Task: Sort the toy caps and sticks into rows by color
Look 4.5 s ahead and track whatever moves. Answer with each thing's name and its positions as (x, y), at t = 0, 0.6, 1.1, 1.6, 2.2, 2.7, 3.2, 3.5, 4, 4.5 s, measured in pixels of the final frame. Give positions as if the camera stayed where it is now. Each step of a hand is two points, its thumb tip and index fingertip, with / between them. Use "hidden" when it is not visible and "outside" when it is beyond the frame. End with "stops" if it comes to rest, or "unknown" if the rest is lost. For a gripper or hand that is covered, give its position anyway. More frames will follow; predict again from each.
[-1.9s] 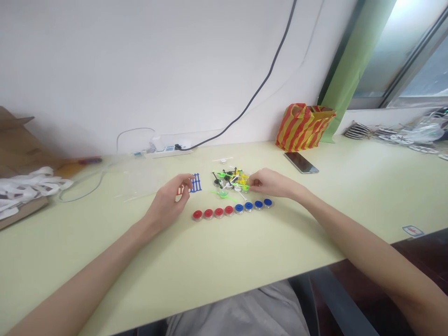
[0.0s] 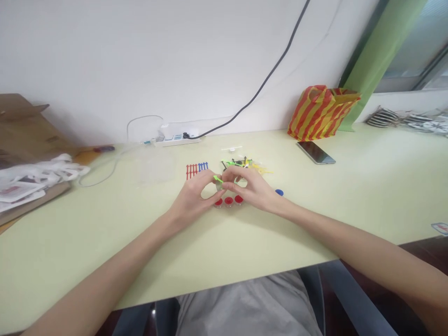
green toy cap: (218, 179) (217, 181) (203, 173) (204, 175) (216, 178) (223, 185) (194, 170) stops
green toy stick: (220, 180) (216, 178) hidden hidden (214, 174) (229, 172) (220, 163) (213, 171) (218, 171) (215, 171)
pile of mixed toy caps and sticks: (242, 167) (237, 173) (236, 170) (243, 159) (248, 158) stops
left hand: (223, 189)/(222, 187) (218, 186)/(217, 183) (204, 177)/(203, 174) (206, 179)/(205, 176) (219, 184)/(217, 183) (224, 191)/(225, 187) (197, 174)/(196, 171) (195, 172)/(195, 170) stops
right hand: (222, 184)/(226, 187) (231, 174)/(226, 171) (227, 186)/(218, 176) (239, 170)/(231, 162) (214, 177)/(217, 176) (226, 184)/(235, 183) (223, 159)/(222, 163) (217, 168)/(217, 169) (226, 168)/(222, 171) (214, 167)/(212, 168)

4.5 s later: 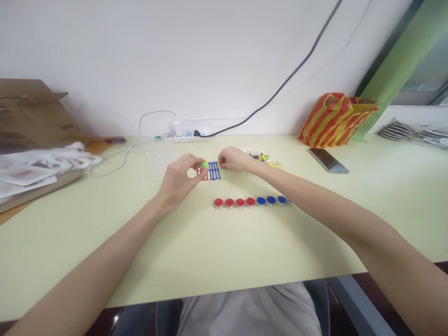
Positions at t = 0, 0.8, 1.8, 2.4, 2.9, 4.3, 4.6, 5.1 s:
right hand: (224, 167)/(222, 168) (224, 168)/(221, 169) (211, 168)/(210, 168) (211, 168)/(211, 169) (211, 169)/(212, 169) (209, 169)/(211, 170) (212, 165)/(212, 166) (212, 168)/(212, 168)

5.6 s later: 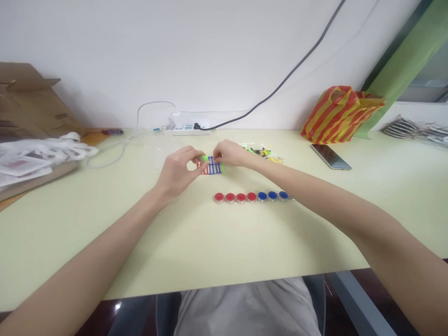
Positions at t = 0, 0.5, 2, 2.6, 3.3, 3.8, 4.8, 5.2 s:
right hand: (216, 161)/(215, 162) (215, 162)/(214, 162) (225, 161)/(221, 161) (224, 162)/(221, 163) (224, 162)/(220, 163) (225, 161)/(222, 161) (225, 161)/(221, 162) (234, 157)/(232, 162)

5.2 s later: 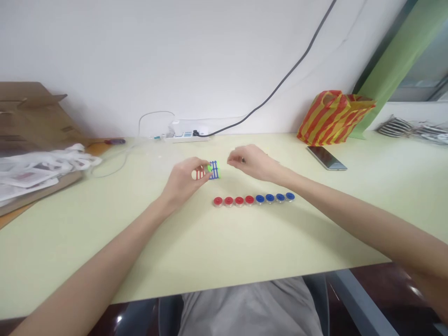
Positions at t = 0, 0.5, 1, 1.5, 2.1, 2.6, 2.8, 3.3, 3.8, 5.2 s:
green toy cap: (209, 168) (200, 189) (202, 196) (200, 196) (203, 193) (217, 190) stops
green toy stick: hidden hidden (256, 164) (221, 167) (223, 166) (222, 166) (221, 166) stops
left hand: (211, 173)/(211, 167) (201, 194)/(204, 192) (201, 202)/(204, 199) (198, 201)/(202, 198) (202, 198)/(202, 196) (217, 194)/(220, 192) stops
right hand: (232, 162)/(230, 167) (277, 161)/(273, 166) (263, 167)/(258, 170) (221, 166)/(219, 166) (227, 164)/(224, 165) (228, 165)/(224, 165) (224, 164)/(221, 165) stops

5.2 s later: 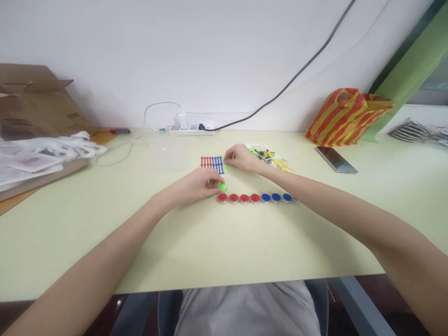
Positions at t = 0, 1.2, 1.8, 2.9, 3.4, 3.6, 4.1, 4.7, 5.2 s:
left hand: (221, 191)/(224, 190) (220, 191)/(223, 189) (220, 190)/(224, 190) (220, 190)/(224, 189) (220, 190)/(224, 189) (222, 190)/(224, 188) (217, 180)/(222, 181) (210, 162)/(214, 164) (208, 162)/(212, 165)
right hand: (227, 162)/(225, 164) (229, 163)/(226, 165) (227, 162)/(224, 163) (228, 164)/(224, 163) (258, 163)/(253, 164) (271, 158)/(264, 159) (259, 165)/(261, 167) (260, 148)/(258, 152) (253, 134)/(244, 131)

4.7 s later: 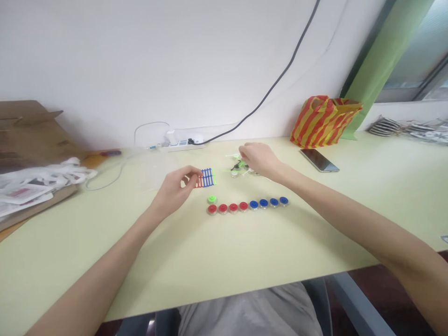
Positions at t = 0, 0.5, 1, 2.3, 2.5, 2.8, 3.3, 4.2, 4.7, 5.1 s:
green toy cap: hidden hidden (237, 143) (205, 177) (202, 175) (202, 177) (201, 175) (195, 172) stops
green toy stick: hidden hidden (232, 150) (207, 168) (204, 165) (204, 169) (204, 174) (225, 177) (221, 177) (220, 176)
left hand: (199, 176)/(203, 178) (196, 176)/(201, 179) (202, 171)/(207, 173) (213, 182)/(206, 174) (210, 182)/(203, 173) (211, 182)/(205, 175) (208, 181)/(204, 174) (200, 175)/(199, 171) stops
right hand: (247, 157)/(245, 160) (238, 145)/(230, 143) (227, 149)/(231, 151) (202, 179)/(209, 175) (200, 178)/(207, 174) (200, 180)/(211, 176) (197, 181)/(210, 175) (234, 177)/(230, 178) stops

